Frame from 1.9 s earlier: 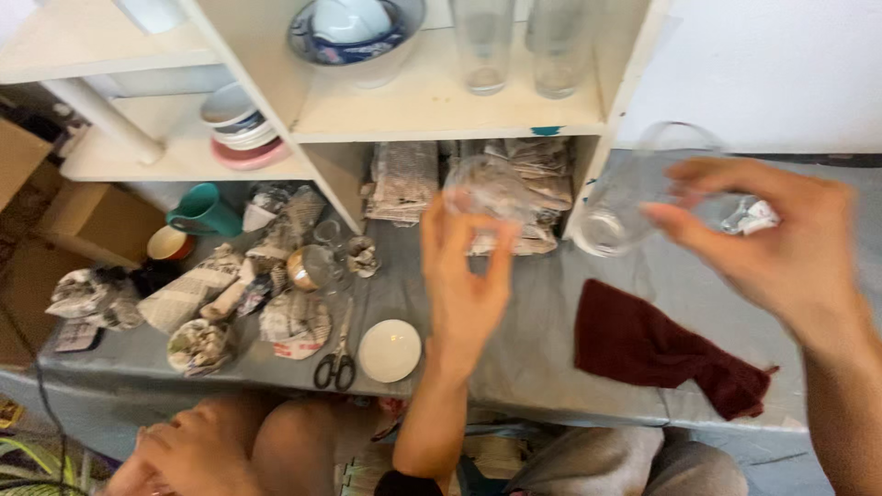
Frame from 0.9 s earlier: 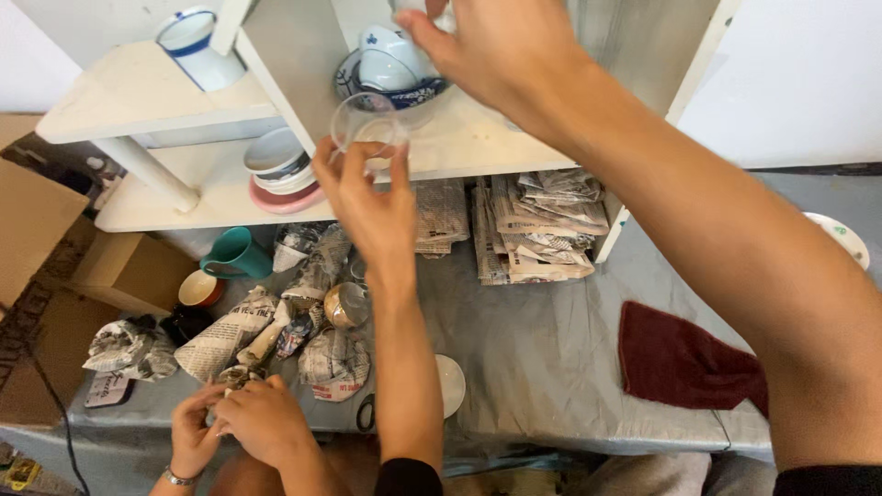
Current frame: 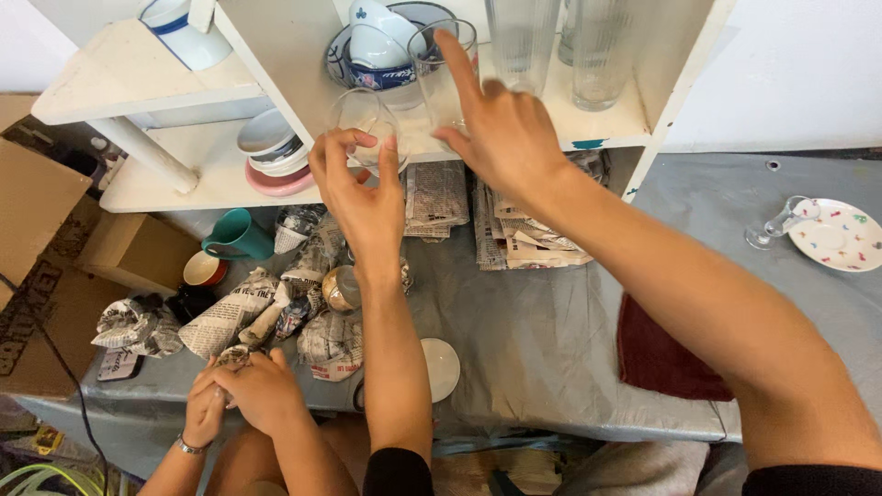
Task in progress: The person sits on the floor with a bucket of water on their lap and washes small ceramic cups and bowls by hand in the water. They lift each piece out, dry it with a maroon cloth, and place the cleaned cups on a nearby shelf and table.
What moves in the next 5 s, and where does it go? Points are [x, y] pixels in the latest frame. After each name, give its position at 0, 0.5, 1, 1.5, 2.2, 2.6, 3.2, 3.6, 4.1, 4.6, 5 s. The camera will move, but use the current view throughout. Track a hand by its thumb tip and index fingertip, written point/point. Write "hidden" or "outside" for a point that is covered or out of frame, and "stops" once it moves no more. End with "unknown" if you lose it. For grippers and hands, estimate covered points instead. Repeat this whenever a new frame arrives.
tall clear glass with red print: [445, 80] [451, 74] [459, 95] [459, 95] [459, 95] [459, 95] [460, 89] [494, 124] [580, 291] [555, 294] [543, 303]
short clear glass: [365, 128] [400, 144] [453, 249] stops
small stemmed glass: [779, 223] [779, 223] [779, 223] [779, 223] [780, 218] [623, 249] [386, 136] [407, 122] [469, 66] [473, 54] [476, 43]
left hand: [393, 140]/[368, 141] [426, 153]/[403, 154] [470, 256]/[454, 253] [470, 259]/[429, 229] [677, 318]/[675, 292] [609, 277]/[595, 239] [416, 155]/[390, 136] [434, 139]/[410, 109] [484, 96]/[456, 73] [484, 114]/[483, 82] [477, 112]/[482, 65]
right hand: [438, 130]/[453, 36] [450, 138]/[461, 47] [533, 290]/[534, 275] [595, 323]/[592, 313] [758, 218]/[782, 204] [605, 264]/[618, 220] [457, 134]/[455, 76] [490, 161]/[506, 151] [592, 335]/[608, 311] [572, 329]/[581, 304] [555, 332]/[563, 314]

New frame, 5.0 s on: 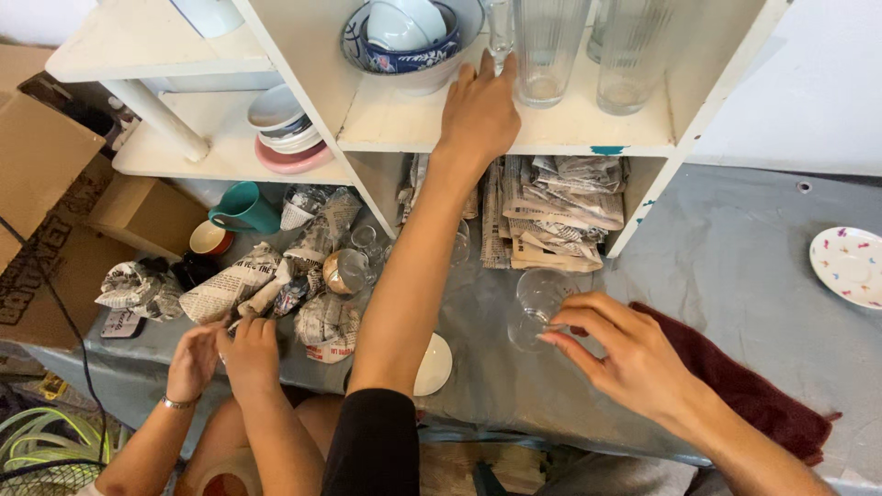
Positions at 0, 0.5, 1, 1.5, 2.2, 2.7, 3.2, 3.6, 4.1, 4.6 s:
tall clear glass with red print: [542, 309] [539, 338] [587, 319] [595, 279] [441, 264] [449, 262] [440, 275] [445, 282] [452, 284] [458, 284]
small stemmed glass: [500, 30] [497, 47] [511, 53] stops
white saucer with colorful pattern: [849, 267] [849, 267] [849, 267] [849, 267] [849, 267] [862, 267] [742, 319] [493, 313] [467, 301] [467, 301]
left hand: [496, 103]/[505, 54] [486, 94]/[492, 57] [530, 226]/[535, 202] [612, 310]/[583, 240] [474, 281]/[418, 267] [480, 282]/[411, 266] [473, 279]/[419, 260] [480, 293]/[423, 266] [484, 293]/[429, 265] [461, 355]/[422, 321]
right hand: [550, 342]/[560, 324] [549, 379]/[554, 359] [602, 322]/[606, 313] [604, 302]/[612, 280] [546, 364]/[543, 333] [873, 285]/[837, 289] [778, 340]/[767, 357] [517, 318]/[518, 335] [507, 331]/[499, 348] [522, 385]/[512, 379]

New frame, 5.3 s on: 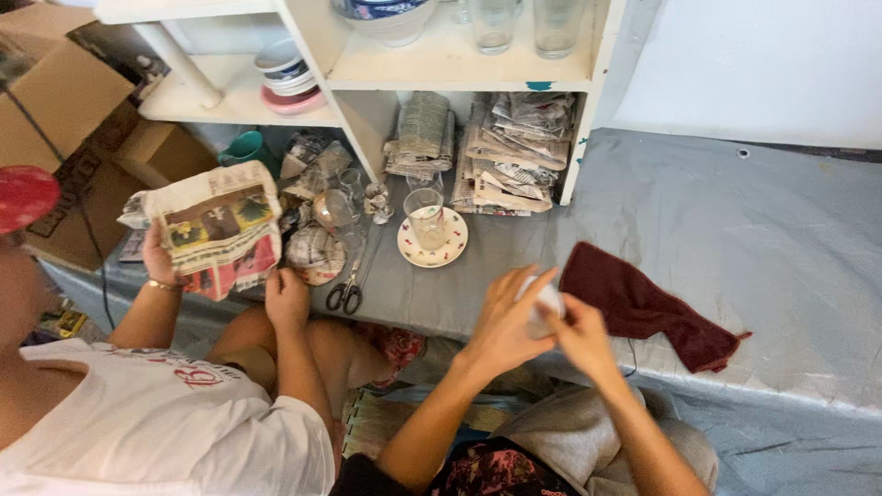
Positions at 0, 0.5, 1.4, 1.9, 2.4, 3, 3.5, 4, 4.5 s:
white ceramic lid with blue rim: [542, 300] [606, 326] outside [758, 316] outside outside outside outside outside
left hand: [555, 342]/[549, 270] [614, 373]/[603, 277] outside/[802, 495] [735, 315]/[737, 305] outside outside outside outside outside
right hand: [544, 311]/[539, 302] [617, 325]/[608, 318] outside outside outside outside outside outside outside

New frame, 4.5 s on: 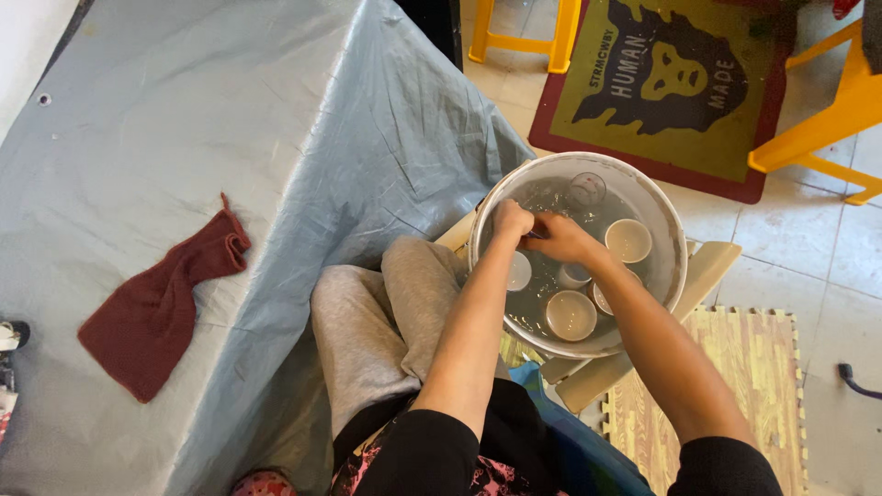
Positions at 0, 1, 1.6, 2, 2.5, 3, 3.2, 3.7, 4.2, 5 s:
left hand: [529, 215]/[522, 212] [565, 239]/[553, 216] [545, 242]/[540, 230] [547, 234]/[544, 216] [530, 190]/[519, 207] [526, 207]/[533, 205] [526, 212]/[521, 202] [525, 216]/[516, 211] [521, 208]/[506, 205] [534, 192]/[523, 197]
right hand: [514, 247]/[525, 229] [531, 222]/[535, 231] [526, 224]/[537, 240] [524, 215]/[517, 223] [516, 216]/[518, 225] [521, 250]/[529, 231] [522, 251]/[527, 231] [516, 263]/[514, 249] [514, 258]/[512, 231] [525, 189]/[538, 192]

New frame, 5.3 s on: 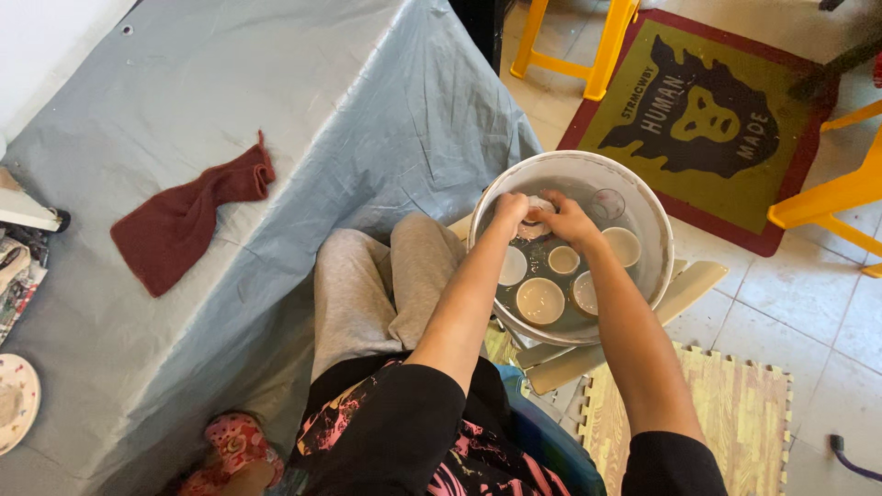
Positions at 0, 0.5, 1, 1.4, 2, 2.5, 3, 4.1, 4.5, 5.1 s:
left hand: [525, 190]/[524, 192] [538, 197]/[528, 195] [536, 195]/[521, 198] [529, 197]/[519, 197] [536, 177]/[544, 192] [530, 196]/[526, 201] [526, 195]/[521, 196] [532, 196]/[524, 195] [536, 200]/[542, 199] [532, 196]/[523, 193]
right hand: [518, 200]/[529, 185] [518, 198]/[533, 193] [529, 185]/[537, 210] [528, 188]/[528, 207] [507, 221]/[525, 205] [522, 229]/[517, 213] [520, 225]/[510, 214] [525, 230]/[531, 197] [536, 223]/[535, 217] [514, 233]/[518, 201]

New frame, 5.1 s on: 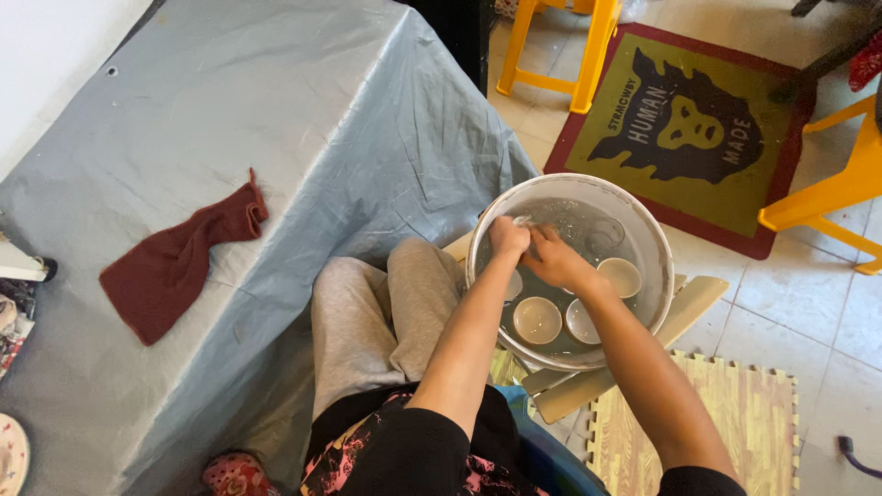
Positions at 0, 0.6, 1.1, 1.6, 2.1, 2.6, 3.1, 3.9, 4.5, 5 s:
white ceramic lid with blue rim: [524, 227] [536, 230] [532, 227] [528, 229] [541, 227] [588, 220] [602, 253] [595, 255] [596, 260] [601, 254]
left hand: [527, 217]/[519, 214] [532, 215]/[535, 224] [520, 214]/[519, 216] [521, 213]/[519, 216] [543, 196]/[536, 210] [524, 236]/[530, 233] [530, 253]/[542, 249] [530, 258]/[534, 258] [528, 267]/[548, 249] [528, 241]/[544, 225]
right hand: [513, 257]/[514, 224] [539, 252]/[533, 246] [527, 251]/[519, 241] [521, 251]/[512, 234] [528, 218]/[533, 216] [599, 218]/[605, 228] [607, 250]/[614, 254] [611, 256]/[618, 254] [613, 261]/[620, 260] [605, 256]/[617, 254]

